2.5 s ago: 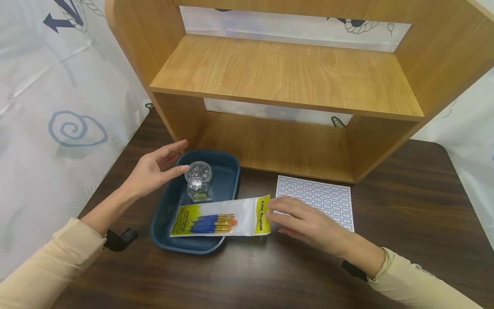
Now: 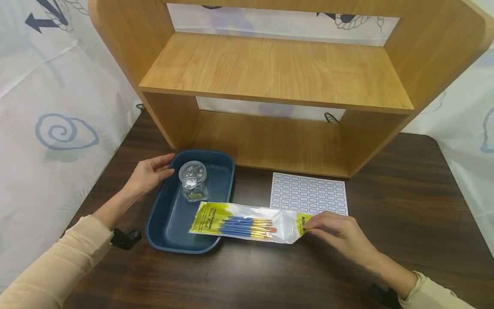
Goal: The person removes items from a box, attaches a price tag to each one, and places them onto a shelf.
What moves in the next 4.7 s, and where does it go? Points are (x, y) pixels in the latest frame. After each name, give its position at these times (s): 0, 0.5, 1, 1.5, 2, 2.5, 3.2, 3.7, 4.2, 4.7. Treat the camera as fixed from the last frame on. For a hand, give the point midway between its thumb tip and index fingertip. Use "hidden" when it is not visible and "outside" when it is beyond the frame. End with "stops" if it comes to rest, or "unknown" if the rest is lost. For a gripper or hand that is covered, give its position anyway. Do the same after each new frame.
packet of artist paintbrushes: (251, 223) (279, 236) (287, 237) stops
left hand: (168, 163) (168, 163) (168, 163) (168, 162) (169, 162) (168, 162) (168, 162) (169, 162) (164, 148) (237, 167)
right hand: (303, 231) (325, 246) (332, 245) (329, 247) (341, 202) (339, 190) stops

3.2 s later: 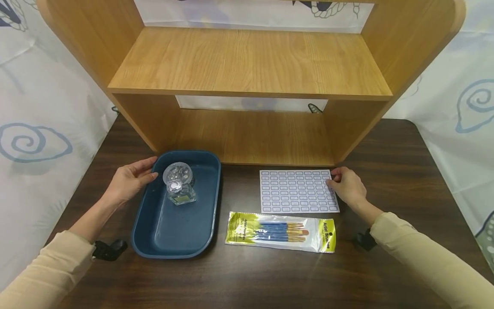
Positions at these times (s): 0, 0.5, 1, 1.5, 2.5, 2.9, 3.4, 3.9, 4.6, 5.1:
left hand: (151, 166) (151, 166) (144, 152) (222, 166) (253, 176) (256, 176) (254, 172) (257, 171) (256, 170) (251, 168)

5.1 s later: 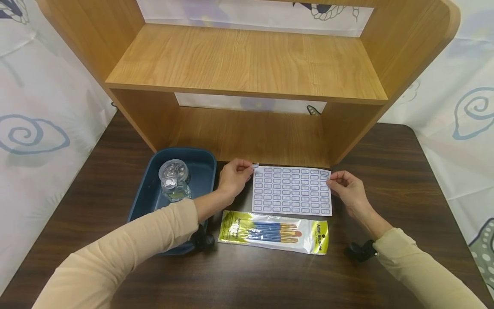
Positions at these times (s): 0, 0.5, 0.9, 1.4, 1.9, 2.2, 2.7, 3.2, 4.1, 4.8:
small blue-bordered price sticker: (255, 167) (261, 183) (264, 214) (265, 227) (264, 230) (263, 230) (262, 231) (262, 231) hidden hidden
left hand: (246, 168) (251, 183) (253, 215) (254, 227) (253, 230) (252, 232) (250, 233) (247, 232) (254, 224) (254, 227)
right hand: (322, 180) (321, 181) (322, 183) (275, 220) (262, 229) (262, 231) (261, 232) (261, 231) (300, 190) (368, 134)

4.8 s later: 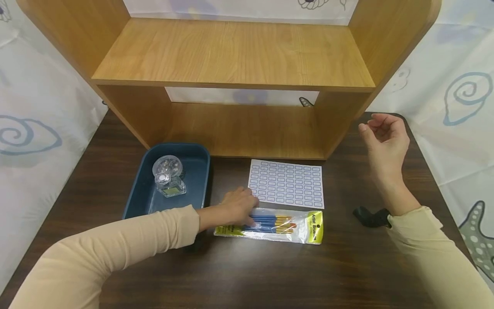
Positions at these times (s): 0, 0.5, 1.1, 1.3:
packet of artist paintbrushes: (269, 225) (270, 227) (272, 210) (272, 188)
small blue-bordered price sticker: hidden hidden (256, 213) (253, 193)
left hand: (249, 219) (250, 222) (251, 208) (248, 192)
right hand: (358, 122) (349, 114) stops

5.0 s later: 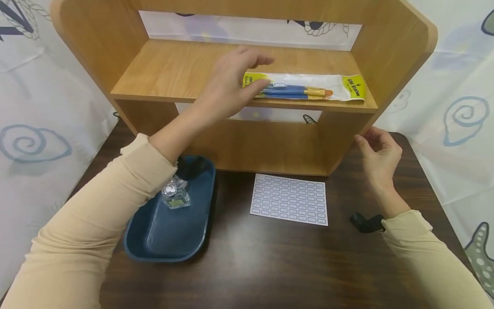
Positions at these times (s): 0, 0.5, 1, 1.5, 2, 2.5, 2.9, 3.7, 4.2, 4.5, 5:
small glass perfume bottle: (175, 197) (175, 197) (175, 197) (175, 197) (175, 197) (175, 197) (175, 197) (174, 198) (174, 195) (173, 190) (222, 184)
left hand: (263, 72) (196, 125) (154, 155) (145, 168) (144, 171) stops
right hand: (351, 132) (351, 132) (352, 132) (352, 132) (357, 139) (260, 159) (192, 182) (164, 190) (166, 188) (168, 182) (222, 178)

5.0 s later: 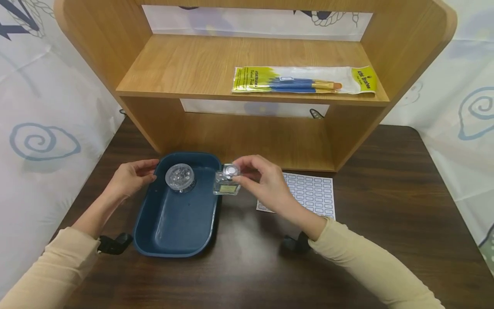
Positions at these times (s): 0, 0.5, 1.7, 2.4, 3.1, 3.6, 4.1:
small glass perfume bottle: (228, 180) (279, 214) (285, 225) stops
left hand: (152, 169) (152, 169) (152, 170) (152, 170) (158, 156) (229, 166) (250, 176)
right hand: (228, 175) (280, 208) (286, 223) (322, 182) stops

